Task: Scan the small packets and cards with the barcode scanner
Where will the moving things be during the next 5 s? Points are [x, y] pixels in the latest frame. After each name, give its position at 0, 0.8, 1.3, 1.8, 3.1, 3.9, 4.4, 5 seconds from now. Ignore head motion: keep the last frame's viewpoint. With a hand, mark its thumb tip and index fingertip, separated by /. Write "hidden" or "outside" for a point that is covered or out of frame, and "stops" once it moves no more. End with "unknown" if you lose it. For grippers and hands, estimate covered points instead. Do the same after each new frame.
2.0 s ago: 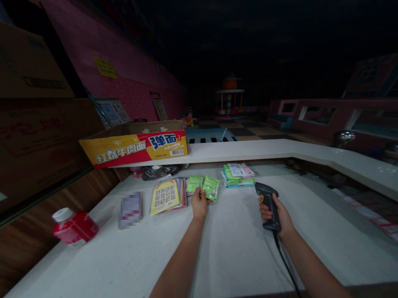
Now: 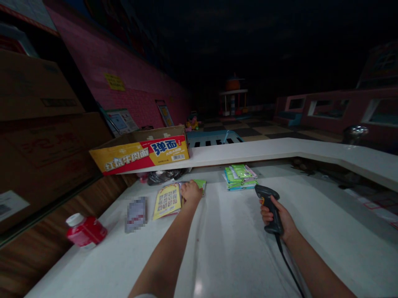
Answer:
black barcode scanner: [271, 206] [271, 208] [252, 219] [256, 218] [267, 206] stops
small green packet: [198, 185] [210, 191] [210, 192] [210, 192] [235, 170] stops
small pink packet: hidden [195, 189] [195, 189] [195, 189] [195, 189] [195, 189] [196, 189] [209, 193]
left hand: [200, 189]/[193, 185] [207, 195]/[206, 198] [207, 197]/[206, 199] [207, 196]/[206, 199] [229, 170]/[229, 171] [215, 178]/[216, 176] [202, 194]/[199, 189] [208, 195]/[208, 195]
right hand: [267, 197]/[264, 201] [266, 200]/[264, 204] [243, 214]/[244, 219] [246, 211]/[246, 216] [262, 196]/[258, 201] [262, 197]/[259, 201] stops

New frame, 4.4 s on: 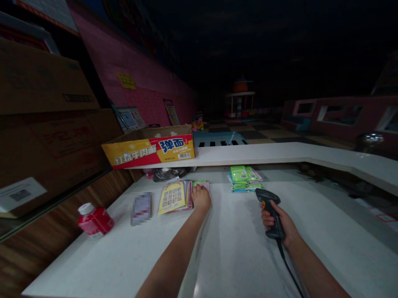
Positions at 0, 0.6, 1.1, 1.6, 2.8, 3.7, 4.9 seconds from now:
black barcode scanner: [272, 211] [272, 210] [271, 214] [258, 226] [275, 209] stops
small pink packet: [200, 188] [213, 193] [216, 192] [216, 192] [218, 190] [245, 170] [245, 171]
left hand: [206, 193]/[203, 188] [212, 195]/[212, 194] [213, 196]/[214, 197] [211, 196]/[213, 198] [214, 192]/[213, 196] [241, 172]/[241, 173] [241, 180]/[240, 174]
right hand: [267, 202]/[265, 206] [267, 202]/[265, 207] [266, 205]/[263, 210] [248, 219]/[248, 225] [271, 200]/[268, 203] stops

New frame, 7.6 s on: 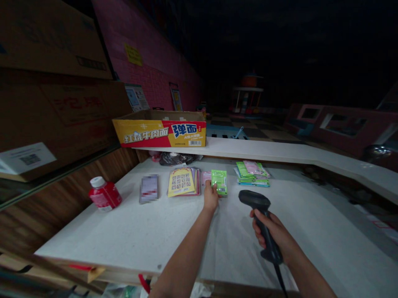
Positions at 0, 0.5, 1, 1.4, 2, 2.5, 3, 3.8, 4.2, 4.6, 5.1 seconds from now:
black barcode scanner: [262, 218] [280, 208] [279, 207] [278, 206] [278, 205] [279, 206] [280, 207] [279, 209] [262, 215] [265, 220] [274, 211]
small green packet: [219, 182] [219, 181] [227, 172] [247, 164] stops
small pink packet: [206, 178] [206, 178] [206, 178] [206, 178] [206, 178] [206, 178] [211, 178] [216, 181] stops
left hand: [216, 184]/[215, 184] [218, 181]/[215, 184] [225, 176]/[221, 179] [245, 163]/[241, 166] [241, 164]/[240, 168] [227, 174]/[224, 171] [215, 182]/[212, 180] stops
right hand: [253, 210]/[251, 216] [275, 199]/[271, 203] [275, 197]/[272, 200] [274, 196]/[270, 199] [274, 195]/[269, 198] [274, 196]/[271, 199] [275, 197]/[272, 200] [274, 201]/[270, 203] [253, 210]/[250, 209] [253, 214]/[253, 218] [268, 201]/[263, 204]

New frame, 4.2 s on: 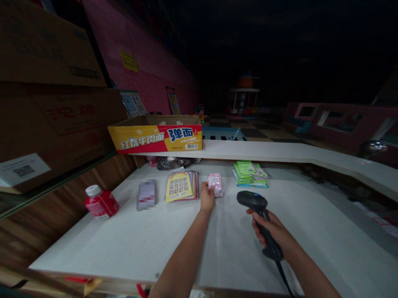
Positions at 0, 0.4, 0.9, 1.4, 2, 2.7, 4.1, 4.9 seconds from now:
black barcode scanner: [261, 218] [263, 222] [272, 213] [279, 206] [276, 205] stops
small pink packet: [215, 185] [215, 184] [216, 185] [219, 182] [248, 167] hidden [251, 166] [250, 165]
left hand: [212, 187]/[210, 185] [211, 187]/[211, 185] [212, 186]/[211, 184] [215, 183]/[212, 188] [245, 165]/[242, 167] unknown
right hand: [251, 213]/[248, 212] [251, 217]/[252, 221] [266, 203]/[262, 206] [275, 196]/[272, 200] [272, 196]/[269, 198] stops

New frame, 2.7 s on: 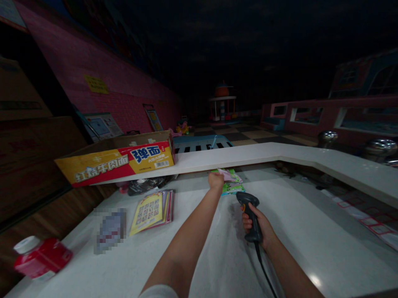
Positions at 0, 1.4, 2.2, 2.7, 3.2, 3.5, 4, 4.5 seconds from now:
yellow printed card: [147, 213] [147, 213] [147, 213] [147, 213] [147, 213] [147, 213] [147, 213] [143, 222]
right hand: [246, 204]/[243, 208] [245, 203]/[243, 208] [246, 203]/[243, 207] [246, 203]/[243, 207] [246, 203]/[244, 207] [247, 206]/[245, 210] [249, 213]/[248, 214] [250, 213]/[249, 213]

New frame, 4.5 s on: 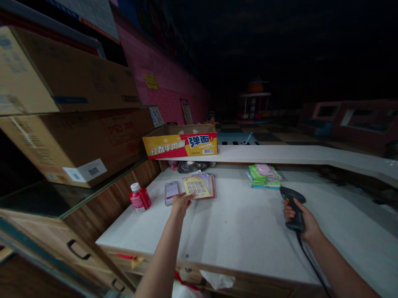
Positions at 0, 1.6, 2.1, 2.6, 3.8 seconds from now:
black barcode scanner: [295, 207] [278, 223] [267, 216] [262, 210] [289, 208]
yellow printed card: [197, 188] [232, 176] [232, 177] [232, 177] [235, 185]
left hand: [195, 195]/[188, 192] [228, 192]/[229, 188] [228, 192]/[229, 189] [229, 191]/[229, 187] [231, 191]/[226, 183]
right hand: [290, 201]/[288, 201] [265, 217]/[270, 224] [256, 211]/[262, 218] [251, 205]/[257, 213] [285, 199]/[279, 202]

